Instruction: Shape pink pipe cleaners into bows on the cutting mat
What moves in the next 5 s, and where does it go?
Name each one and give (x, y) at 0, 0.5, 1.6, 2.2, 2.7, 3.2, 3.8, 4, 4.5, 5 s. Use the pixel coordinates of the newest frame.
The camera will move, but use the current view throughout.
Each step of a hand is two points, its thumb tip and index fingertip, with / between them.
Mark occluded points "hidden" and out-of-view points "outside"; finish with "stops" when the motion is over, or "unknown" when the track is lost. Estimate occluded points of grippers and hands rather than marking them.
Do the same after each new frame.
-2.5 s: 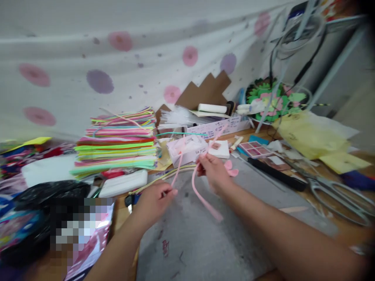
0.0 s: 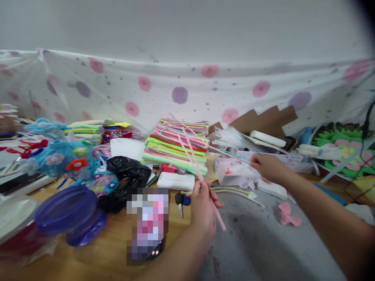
bunch of pink pipe cleaners: (200, 176) (221, 184) (224, 185) (227, 186) (225, 185) (224, 178) (218, 182) (219, 184) (225, 187) (221, 183)
left hand: (204, 178)/(209, 185) (230, 192)/(228, 190) (231, 192)/(232, 190) (232, 191)/(237, 193) (233, 192)/(236, 191) (248, 206)/(245, 196) (241, 200)/(240, 202) (241, 198)/(241, 201) (247, 204)/(246, 208) (252, 208)/(249, 213)
right hand: (249, 165)/(251, 168) (263, 233)/(259, 227) (240, 235)/(243, 239) (247, 217)/(249, 214) (245, 219)/(246, 220) (249, 214)/(252, 216) (248, 213)/(241, 219) (246, 220)/(237, 217) (249, 225)/(245, 226) (247, 222)/(247, 234)

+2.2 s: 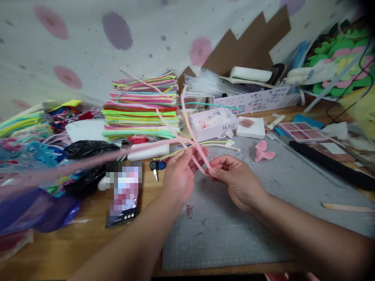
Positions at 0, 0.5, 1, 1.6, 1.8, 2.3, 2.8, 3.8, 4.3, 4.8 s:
bunch of pink pipe cleaners: (186, 144) (185, 143) (182, 136) (176, 142) (176, 145) (183, 145) (179, 142) (175, 141) (172, 139) (170, 136)
left hand: (191, 148)/(199, 148) (193, 149)/(199, 146) (209, 158)/(209, 149) (203, 154)/(204, 157) (202, 153)/(204, 156) (206, 157)/(207, 161) (211, 160)/(211, 165) (200, 153)/(210, 151) (189, 146)/(198, 143) (182, 146)/(190, 149)
right hand: (208, 169)/(213, 166) (205, 173)/(210, 172) (210, 167)/(215, 167) (210, 165)/(205, 172) (208, 173)/(200, 172) (209, 176)/(207, 178) (208, 175)/(210, 184) (209, 170)/(211, 186) (211, 171)/(213, 189) (204, 178)/(207, 193)

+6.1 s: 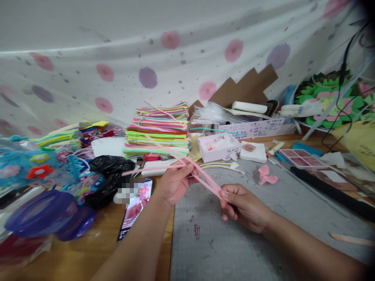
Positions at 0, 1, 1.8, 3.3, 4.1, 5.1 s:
bunch of pink pipe cleaners: (185, 162) (187, 170) (219, 147) (184, 166) (183, 165) (179, 163)
left hand: (194, 165)/(195, 170) (134, 148)/(138, 150) (205, 177)/(210, 175) (200, 180)/(210, 183) (209, 175)/(218, 180) (181, 155)/(186, 159)
right hand: (220, 192)/(224, 208) (234, 193)/(239, 207) (232, 174)/(231, 187) (224, 210)/(228, 228) (220, 195)/(221, 212) (212, 200)/(217, 216)

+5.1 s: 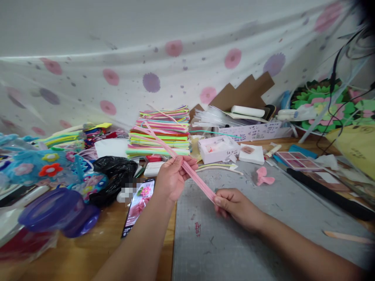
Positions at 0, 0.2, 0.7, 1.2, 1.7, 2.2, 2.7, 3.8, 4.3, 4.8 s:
bunch of pink pipe cleaners: (182, 162) (185, 164) (209, 188) (225, 199) (207, 189) (209, 188) (211, 198) (198, 170) (201, 169) (199, 176)
left hand: (184, 155)/(188, 159) (188, 158)/(193, 162) (220, 178)/(221, 190) (232, 199)/(232, 213) (212, 173)/(215, 178) (216, 179)/(218, 180) (220, 186)/(219, 185) (205, 166)/(208, 169) (195, 161)/(198, 157) (193, 160)/(196, 161)
right hand: (213, 198)/(218, 213) (217, 194)/(211, 198) (205, 172)/(209, 183) (242, 146)/(237, 149) (224, 173)/(214, 173) (215, 188)/(209, 191) (214, 194)/(209, 192) (208, 190)/(206, 195) (205, 187)/(203, 190) (205, 199)/(204, 202)

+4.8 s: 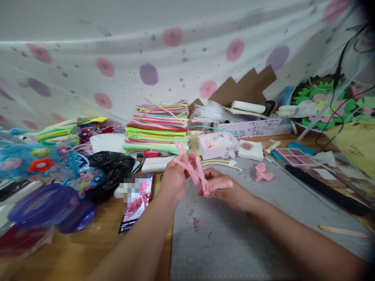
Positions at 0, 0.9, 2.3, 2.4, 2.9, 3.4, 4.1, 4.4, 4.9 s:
bunch of pink pipe cleaners: (197, 172) (193, 170) (204, 208) (205, 207) (212, 183) (214, 200) (214, 187) (240, 221) (240, 221)
pink pipe cleaner: hidden hidden hidden hidden hidden hidden (222, 180) (237, 172) (246, 171)
left hand: (192, 156)/(195, 157) (198, 166)/(200, 168) (229, 188)/(228, 204) (232, 190)/(229, 206) (221, 177)/(219, 190) (227, 180)/(227, 194) (219, 175)/(224, 186) (209, 170)/(208, 169) (238, 201)/(238, 207)
right hand: (204, 196)/(202, 198) (199, 201)/(201, 203) (227, 187)/(235, 195) (228, 187)/(236, 195) (223, 160)/(222, 175) (219, 163)/(225, 173) (226, 156)/(228, 163) (245, 145)/(248, 152) (252, 141)/(253, 148)

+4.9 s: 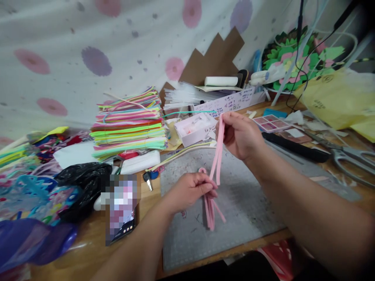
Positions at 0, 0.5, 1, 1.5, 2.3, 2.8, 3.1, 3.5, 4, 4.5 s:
pink pipe cleaner: (219, 151) (210, 156) (210, 152) (211, 154) (218, 154) (219, 160) (219, 160) (220, 162) (218, 156) (201, 148)
left hand: (215, 183)/(217, 188) (210, 175)/(210, 182) (207, 172)/(202, 179) (204, 175)/(201, 181) (210, 179)/(206, 187) (212, 183)/(207, 190) (211, 183)/(206, 190) (213, 185)/(207, 191) (213, 179)/(205, 188) (195, 168)/(191, 176)
right hand: (219, 119)/(221, 126) (208, 127)/(212, 134) (211, 124)/(215, 132) (217, 125)/(219, 131) (228, 128)/(214, 134) (225, 131)/(212, 123) (224, 126)/(215, 124) (232, 125)/(225, 128) (230, 117)/(227, 122) (215, 130)/(208, 129)

